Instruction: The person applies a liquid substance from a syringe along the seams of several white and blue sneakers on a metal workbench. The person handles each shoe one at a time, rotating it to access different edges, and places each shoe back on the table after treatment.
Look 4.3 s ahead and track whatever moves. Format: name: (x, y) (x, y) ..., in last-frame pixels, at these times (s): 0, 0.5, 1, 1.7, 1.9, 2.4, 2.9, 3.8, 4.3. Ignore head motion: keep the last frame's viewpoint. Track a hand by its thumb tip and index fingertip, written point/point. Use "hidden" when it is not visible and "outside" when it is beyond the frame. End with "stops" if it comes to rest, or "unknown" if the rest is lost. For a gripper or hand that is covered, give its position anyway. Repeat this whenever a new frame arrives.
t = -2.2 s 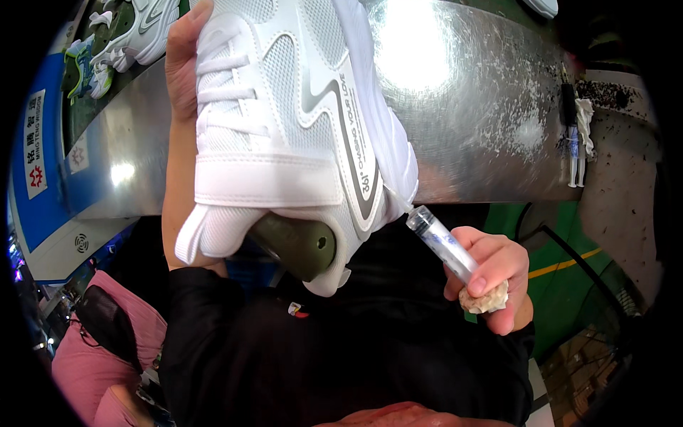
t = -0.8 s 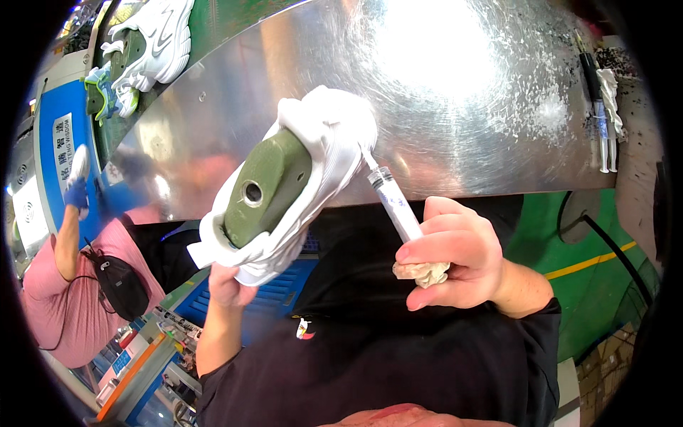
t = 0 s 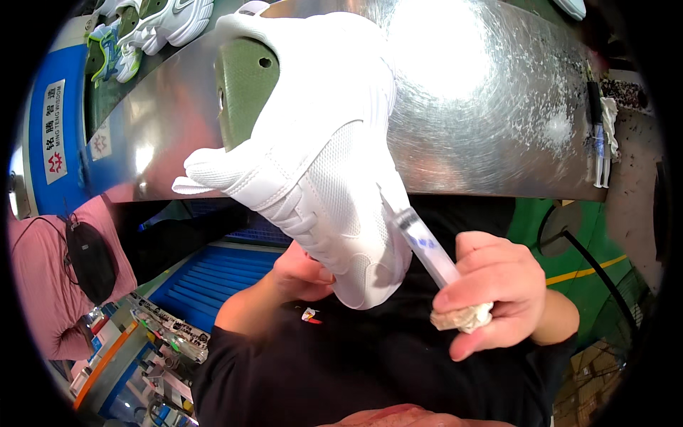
white sneaker on green last: (315, 155) (365, 147) (396, 132) (409, 88) (394, 107) (281, 151) (289, 162) (285, 152) (286, 156)
clear syringe with wrapped end: (429, 253) (518, 334) (531, 320) (511, 282) (539, 294) (547, 190) (453, 141) (427, 147) (459, 68)
left hand: (331, 280)/(372, 212) (411, 262)/(447, 216) (476, 216)/(505, 182) (498, 189)/(524, 169) (439, 238)/(474, 193) (236, 256)/(258, 203) (227, 251)/(257, 200) (249, 228)/(239, 170) (234, 250)/(265, 198)
right hand: (446, 358)/(438, 303) outside/(505, 388) (479, 396)/(505, 362) (472, 314)/(488, 314) (479, 328)/(506, 322) (527, 245)/(543, 205) (570, 214)/(498, 172) (529, 262)/(459, 189) (463, 223)/(464, 113)

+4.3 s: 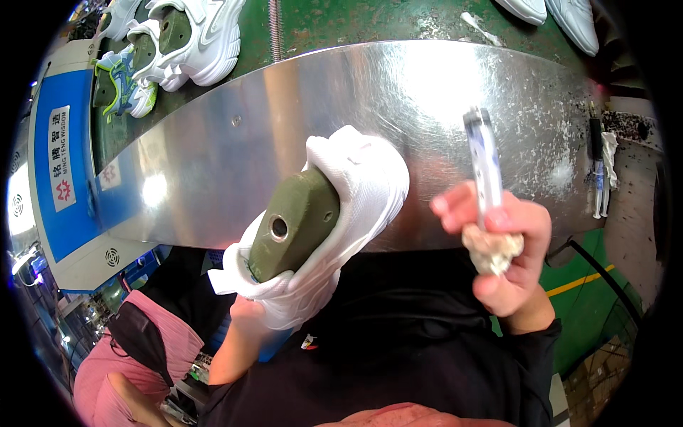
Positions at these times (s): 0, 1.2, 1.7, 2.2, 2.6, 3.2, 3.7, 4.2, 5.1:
white sneaker on green last: (317, 224) (378, 6) outside stops
white sneaker on green last: (203, 43) (203, 43) (203, 43) (257, 63) (342, 115) (372, 170) (409, 204) (414, 218) (364, 178)
clear syringe with wrapped end: (485, 171) (558, 153) (541, 192) (541, 211) (568, 213) (593, 241) (606, 325) (544, 377) (530, 241)
left hand: (270, 305)/(293, 252) (335, 54)/(360, 38) (222, 63)/(184, 56) (242, 101)/(200, 58) (261, 93)/(250, 57) (266, 99)/(301, 18) (319, 237)/(310, 57) (321, 269)/(317, 77) (264, 125)/(293, 48)
right hand: (475, 302)/(485, 220) (552, 240)/(556, 169) (509, 239)/(528, 204) (513, 253)/(530, 220) (546, 252)/(563, 220) (588, 359)/(599, 264) unknown

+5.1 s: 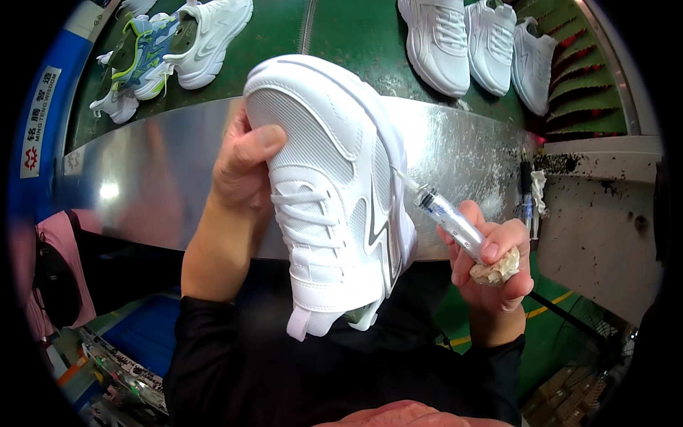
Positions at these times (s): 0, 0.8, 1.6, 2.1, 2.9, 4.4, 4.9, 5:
white sneaker on green last: (331, 192) (325, 204) (283, 212) (284, 238) (316, 237) (401, 209) (312, 218) (305, 209)
clear syringe with wrapped end: (455, 224) (437, 285) (412, 278) (398, 268) (398, 287) (459, 328) (480, 257) (474, 216)
left hand: (277, 133)/(303, 85) (256, 95)/(258, 112) (195, 175)/(218, 166) (219, 300)/(225, 262) (317, 333)/(332, 276) (446, 262)/(466, 251) (281, 315)/(308, 267) (274, 304)/(285, 242)
right hand: (533, 294)/(483, 258) (488, 341)/(452, 312) (427, 341)/(419, 307) (402, 332)/(403, 302) (408, 358)/(406, 323) (431, 356)/(444, 350) (446, 293)/(466, 275) (439, 264)/(460, 237)

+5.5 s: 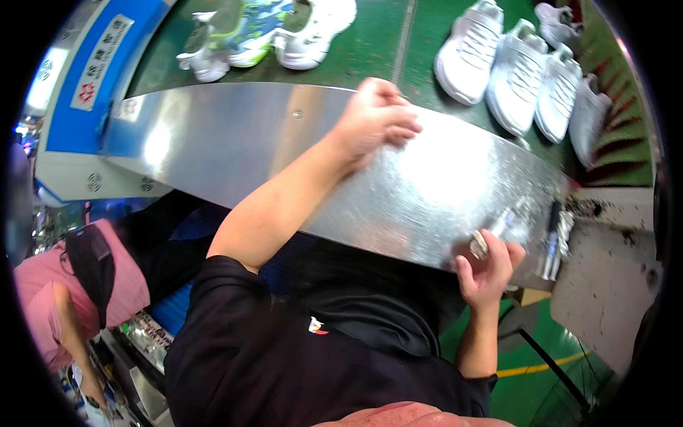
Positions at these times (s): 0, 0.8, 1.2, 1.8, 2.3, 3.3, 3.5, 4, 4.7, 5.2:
white sneaker on green last: (313, 30) (340, 115) (364, 164) (396, 190) (404, 218) (387, 193) (380, 189) (377, 186) (373, 196) (330, 195)
clear syringe with wrapped end: (497, 226) (494, 229) (519, 263) (520, 248) (489, 219) (479, 231) (471, 232) (460, 249) (447, 290) (434, 283)
left hand: (403, 107)/(393, 96) (318, 159)/(299, 91) (322, 120)/(325, 91) (375, 135)/(398, 94) (371, 201)/(402, 124) (361, 142)/(380, 94) (357, 130)/(378, 97) (349, 110)/(376, 100) (342, 91)/(384, 96) (268, 133)/(291, 130)
right hand: (460, 258)/(483, 233) (463, 264)/(484, 238) (499, 303)/(511, 268) (535, 353)/(530, 277) (592, 333)/(529, 260) (542, 319)/(496, 272) (523, 317)/(482, 270) (500, 326)/(471, 282) (475, 351)/(454, 319) (441, 346)/(437, 312)

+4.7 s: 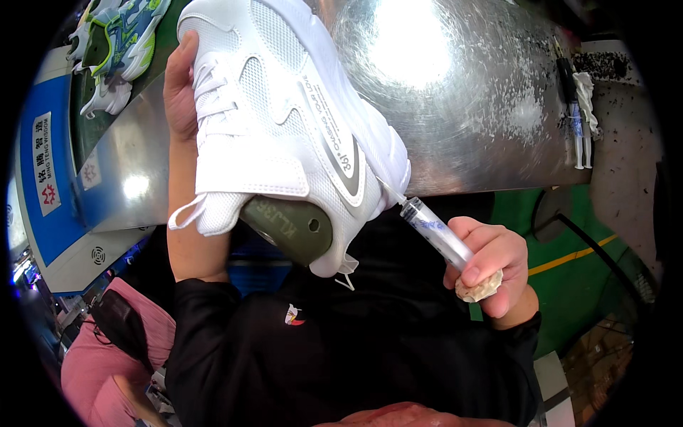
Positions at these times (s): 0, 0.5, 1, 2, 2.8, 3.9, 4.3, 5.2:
white sneaker on green last: (290, 133) (260, 151) (272, 187) (293, 183) (354, 156) (348, 126) outside outside
clear syringe with wrapped end: (440, 235) (419, 228) (384, 211) (411, 294) (503, 321) (515, 252) (487, 188) (477, 191)
left hand: (182, 43)/(242, 11) (158, 131)/(189, 108) (222, 264)/(226, 212) (337, 294)/(363, 231) (431, 230)/(460, 191) (365, 244)/(396, 198) (300, 5)/outside (474, 125)/(485, 138)
right hand: (499, 328)/(461, 280) (450, 321)/(434, 272) (395, 301)/(392, 259) (429, 390)/(419, 346) (454, 403)/(474, 369) (461, 308)/(488, 281) (453, 272)/(466, 227) (455, 248)/(467, 237)

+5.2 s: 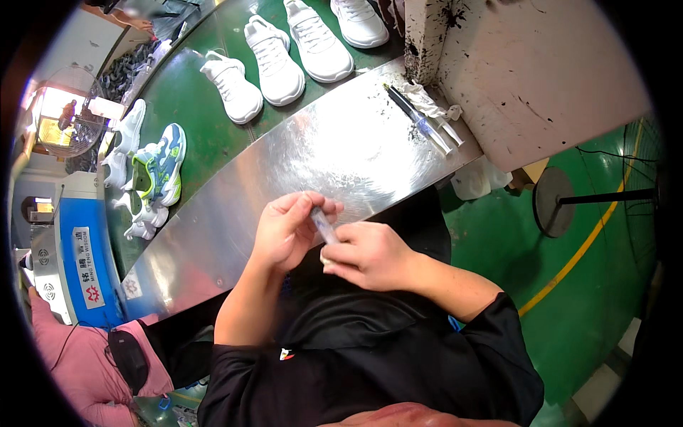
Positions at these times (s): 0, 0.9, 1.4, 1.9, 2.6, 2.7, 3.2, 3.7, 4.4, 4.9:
clear syringe with wrapped end: (326, 228) (350, 153) (339, 169) (328, 171) (276, 188) (250, 203) (261, 216) (333, 240) (343, 238) (341, 245)
white plastic bottle: hidden hidden hidden hidden (235, 226) (240, 231) (255, 242) (243, 252) (239, 244) (237, 240)
right hand: (334, 269)/(338, 259) (356, 184)/(353, 144) (349, 189)/(339, 159) (341, 183)/(336, 166) (283, 210)/(288, 158) (259, 220)/(259, 171) (285, 220)/(265, 197) (361, 259)/(339, 219) (365, 250)/(373, 240) (362, 255)/(373, 249)

